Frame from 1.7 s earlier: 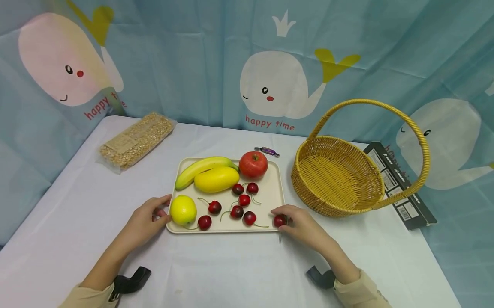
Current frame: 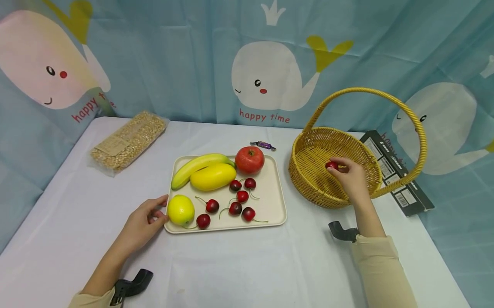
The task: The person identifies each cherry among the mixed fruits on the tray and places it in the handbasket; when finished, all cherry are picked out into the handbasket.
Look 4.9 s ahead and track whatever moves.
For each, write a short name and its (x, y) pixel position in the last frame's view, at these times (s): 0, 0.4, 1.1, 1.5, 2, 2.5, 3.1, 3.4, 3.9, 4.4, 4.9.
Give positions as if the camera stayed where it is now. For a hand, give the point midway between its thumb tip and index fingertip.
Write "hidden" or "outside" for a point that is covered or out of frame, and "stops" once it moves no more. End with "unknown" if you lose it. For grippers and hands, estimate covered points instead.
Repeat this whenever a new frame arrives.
dark red cherry: (331, 166) (328, 170) (325, 177) stops
red cherry: (249, 214) (249, 214) (249, 214) (249, 214) (249, 214) (248, 213) (248, 213) (251, 211) (264, 190) (302, 162) (320, 161)
right hand: (326, 163) (323, 168) (323, 166) (304, 163) (253, 199) (241, 214) (238, 216) (241, 214) (258, 192) (297, 162) (317, 159)

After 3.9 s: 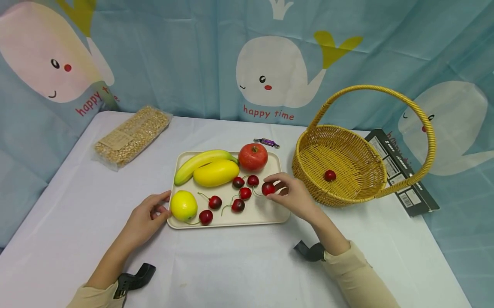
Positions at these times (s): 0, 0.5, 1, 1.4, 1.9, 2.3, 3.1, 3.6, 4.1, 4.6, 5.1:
red cherry: (268, 188) (307, 160) (325, 160) (327, 162) (308, 165) stops
right hand: (261, 190) (302, 160) (321, 158) (321, 161) (317, 166) (317, 166) (273, 167) (246, 181) (245, 183) (246, 186) (253, 178)

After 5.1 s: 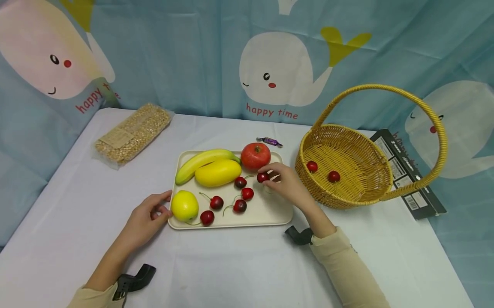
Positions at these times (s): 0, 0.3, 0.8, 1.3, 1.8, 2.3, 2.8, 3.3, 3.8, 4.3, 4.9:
dark red cherry: (262, 177) (281, 164) (325, 160) (333, 165) (328, 173) (321, 176) stops
right hand: (255, 179) (276, 164) (321, 158) (329, 164) (323, 172) (323, 170) (319, 161) (263, 172) (242, 189) (238, 196) (244, 191)

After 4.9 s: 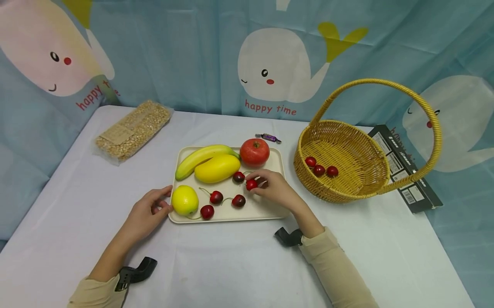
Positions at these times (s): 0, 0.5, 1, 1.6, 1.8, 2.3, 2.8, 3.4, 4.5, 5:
bright red cherry: (252, 185) (277, 166) (330, 160) (333, 171) (333, 171) hidden hidden hidden hidden hidden
dark red cherry: (239, 201) (239, 201) (239, 201) (239, 201) (239, 201) (239, 201) (239, 201) (239, 201) (271, 172) (330, 158)
right hand: (243, 186) (271, 167) (325, 160) (329, 169) (328, 170) (324, 160) (270, 171) (232, 203) (264, 175) (326, 159)

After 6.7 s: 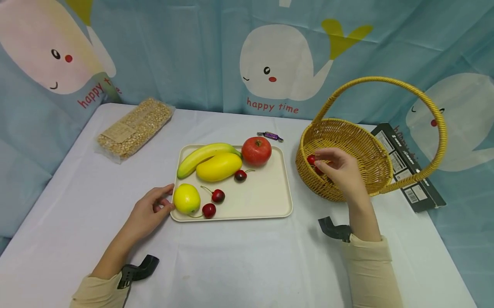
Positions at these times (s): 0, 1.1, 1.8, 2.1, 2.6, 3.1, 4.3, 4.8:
dark red cherry: (240, 175) (240, 179) (243, 181) (270, 166) (327, 161) (334, 172) (329, 181) (329, 181)
right hand: (312, 158) (234, 181) (236, 183) (263, 168) (321, 162) (329, 173) (257, 174) (215, 194)

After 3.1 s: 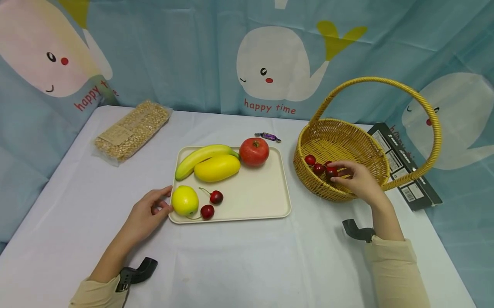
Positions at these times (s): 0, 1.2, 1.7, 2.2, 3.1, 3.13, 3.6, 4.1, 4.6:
red cherry: (216, 198) (216, 198) (216, 198) (218, 200) (307, 144) (311, 143) (339, 143) (339, 152) (333, 158)
right hand: (327, 173) (254, 175) (213, 195) (208, 205) (299, 144) (304, 142) (334, 141) (335, 151) (333, 153)

